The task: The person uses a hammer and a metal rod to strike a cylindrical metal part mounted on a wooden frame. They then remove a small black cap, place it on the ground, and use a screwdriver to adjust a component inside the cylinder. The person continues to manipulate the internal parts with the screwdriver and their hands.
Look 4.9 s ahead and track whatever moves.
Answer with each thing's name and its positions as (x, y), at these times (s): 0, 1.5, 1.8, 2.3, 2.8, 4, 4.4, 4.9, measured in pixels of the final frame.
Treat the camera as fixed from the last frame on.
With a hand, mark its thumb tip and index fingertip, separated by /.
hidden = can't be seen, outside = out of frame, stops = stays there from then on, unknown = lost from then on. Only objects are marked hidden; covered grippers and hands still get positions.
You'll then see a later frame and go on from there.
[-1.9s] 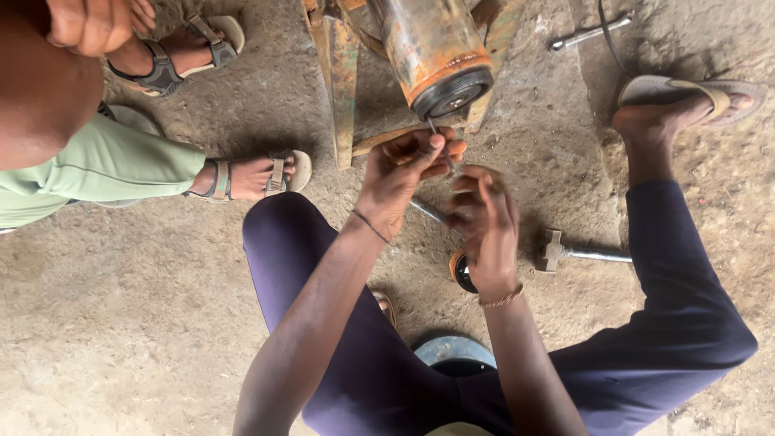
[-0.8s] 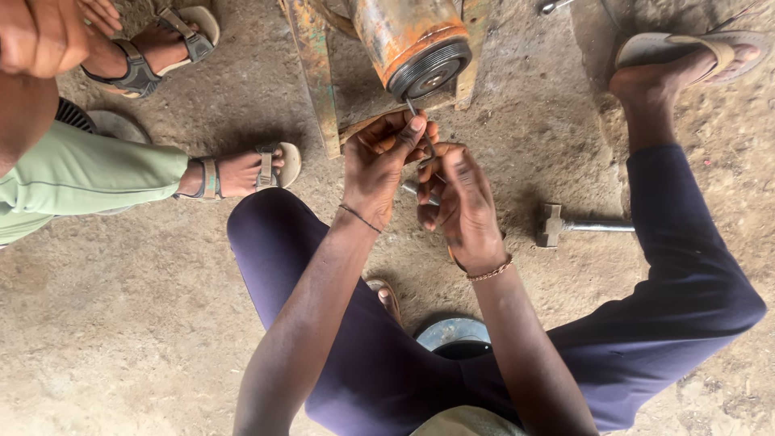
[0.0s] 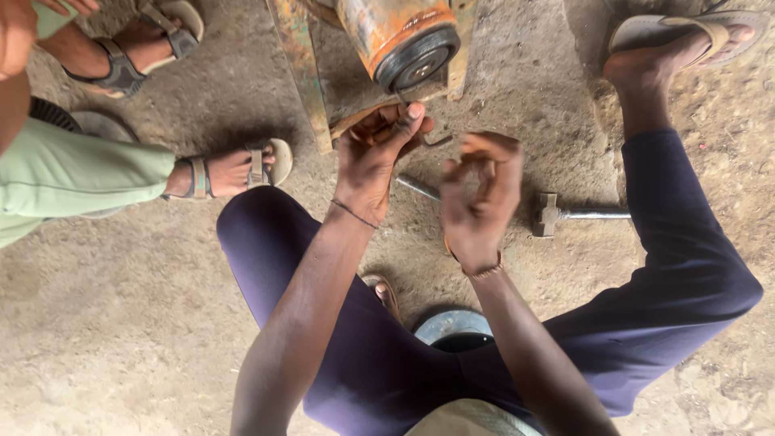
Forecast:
left hand: (417, 117)/(414, 111) (425, 118)/(424, 115) (417, 115)/(422, 108) (418, 119)/(430, 106) (415, 112)/(428, 106) (420, 117)/(427, 111) (424, 119)/(432, 108) (427, 119)/(421, 94)
right hand: (452, 156)/(463, 139) (449, 137)/(438, 153) (412, 159)/(425, 149) (418, 161)/(427, 162) (449, 139)/(420, 158) (428, 158)/(431, 148) (435, 142)/(441, 148) (455, 141)/(422, 168)

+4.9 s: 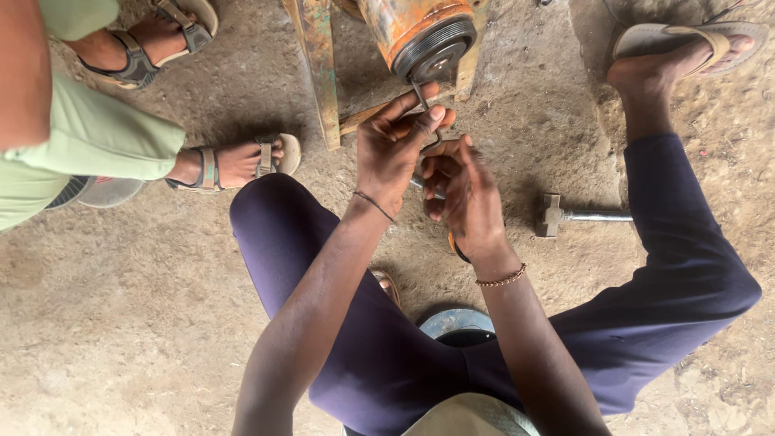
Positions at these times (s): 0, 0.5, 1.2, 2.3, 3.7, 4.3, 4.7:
left hand: (439, 114)/(433, 89) (430, 109)/(440, 96) (425, 107)/(443, 95) (431, 121)/(439, 108) (424, 107)/(434, 98) (417, 102)/(429, 107) (418, 115)/(438, 119)
right hand: (467, 135)/(433, 161) (450, 137)/(445, 145) (471, 136)/(436, 156) (445, 171)/(432, 175) (448, 153)/(463, 126) (442, 171)/(431, 166) (470, 150)/(435, 152)

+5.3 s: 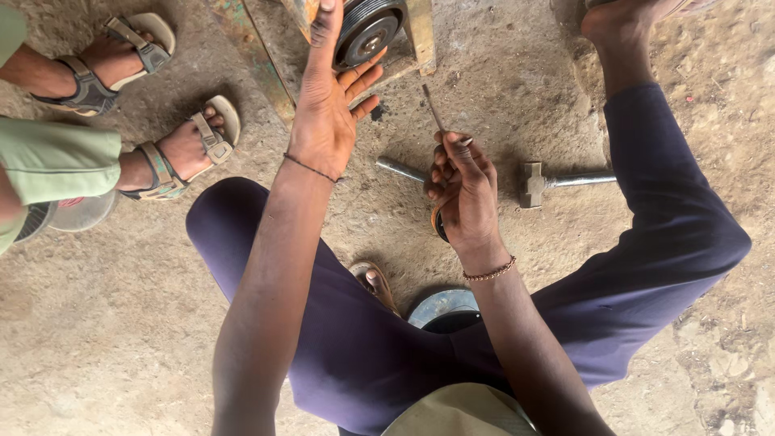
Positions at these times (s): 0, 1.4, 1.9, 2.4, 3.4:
L-shaped metal hex key: (436, 116) (396, 70) (404, 62) (420, 73) (420, 73)
steel pipe: (413, 174) (413, 174) (413, 174) (413, 174) (596, 68)
left hand: (322, 43)/(348, 31) (287, 60)/(357, 35) (297, 47)/(369, 23) (300, 62)/(367, 29) unknown
right hand: (455, 139)/(440, 141) (419, 88)/(411, 108) (428, 75)/(408, 97) (468, 107)/(459, 98) (694, 55)/(650, 42)

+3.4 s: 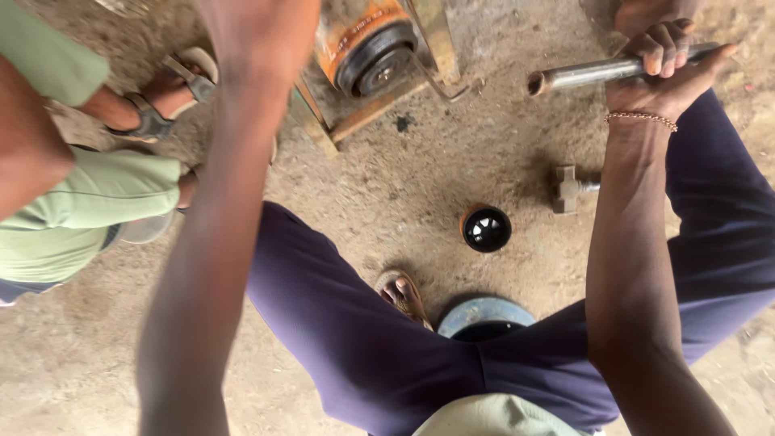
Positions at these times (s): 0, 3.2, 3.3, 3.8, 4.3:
steel pipe: (624, 68) hidden hidden (582, 48) (582, 48)
right hand: (746, 42)/(689, 33) (436, 132)/(421, 95) (446, 127)/(435, 81) (428, 112)/(428, 97) (464, 100)/(472, 58)

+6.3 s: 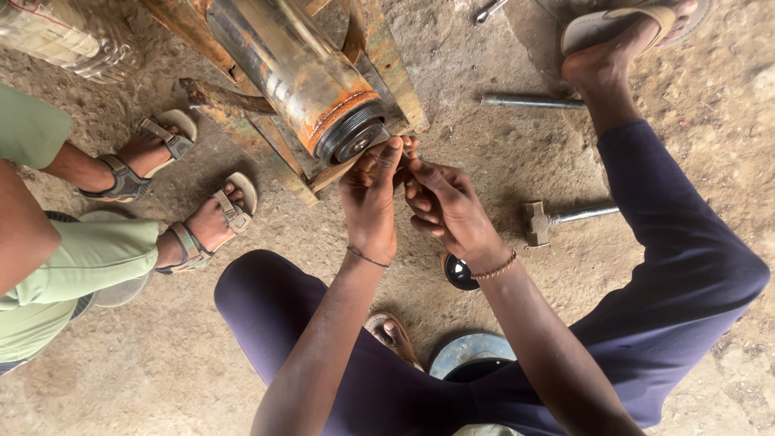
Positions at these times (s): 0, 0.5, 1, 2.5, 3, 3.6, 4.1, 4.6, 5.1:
L-shaped metal hex key: (401, 150) (411, 151) (417, 140) (419, 146) (418, 143) (408, 143) (415, 147) stops
left hand: (396, 144)/(405, 141) (402, 143)/(399, 138) (405, 138)/(409, 138) (411, 138)/(418, 140) (413, 140)/(420, 138) (410, 142)/(409, 142) (416, 145)/(420, 145) (418, 148)/(399, 133) (421, 146)/(397, 128)
right hand: (419, 164)/(413, 196) (433, 163)/(418, 178) (431, 157)/(425, 169) (452, 167)/(441, 154) (449, 143)/(418, 176) (448, 164)/(425, 161) (431, 164)/(435, 159) (458, 203)/(457, 189) (446, 153)/(440, 168)

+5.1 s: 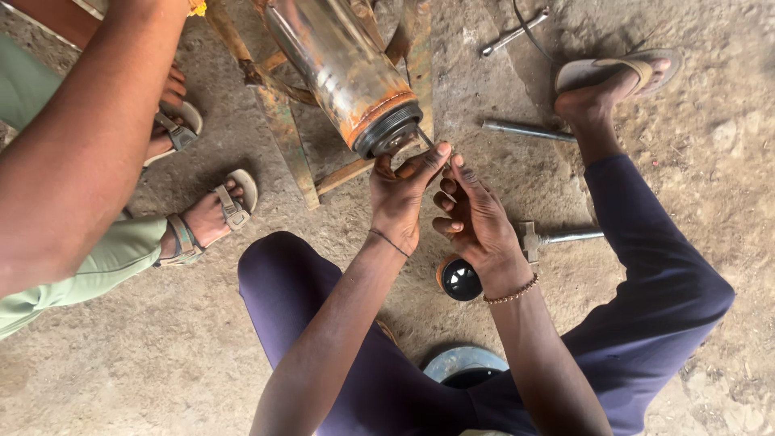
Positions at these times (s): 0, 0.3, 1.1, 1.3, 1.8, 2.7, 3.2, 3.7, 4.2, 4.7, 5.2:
left hand: (443, 154)/(416, 138) (439, 156)/(424, 144) (434, 154)/(420, 142) (431, 156)/(417, 143) (422, 161)/(406, 146) (421, 162)/(413, 151) (424, 161)/(417, 150) (425, 158)/(417, 154) (424, 160)/(409, 146) (424, 156)/(418, 151) (435, 162)/(421, 153)
right hand: (465, 162)/(456, 176) (451, 164)/(464, 166) (443, 185)/(448, 170) (444, 181)/(449, 166) (450, 170)/(446, 169) (440, 174)/(453, 180) (453, 178)/(449, 181) (446, 182)/(446, 170) (454, 172)/(443, 178) (440, 191)/(432, 186) (461, 218)/(458, 201)

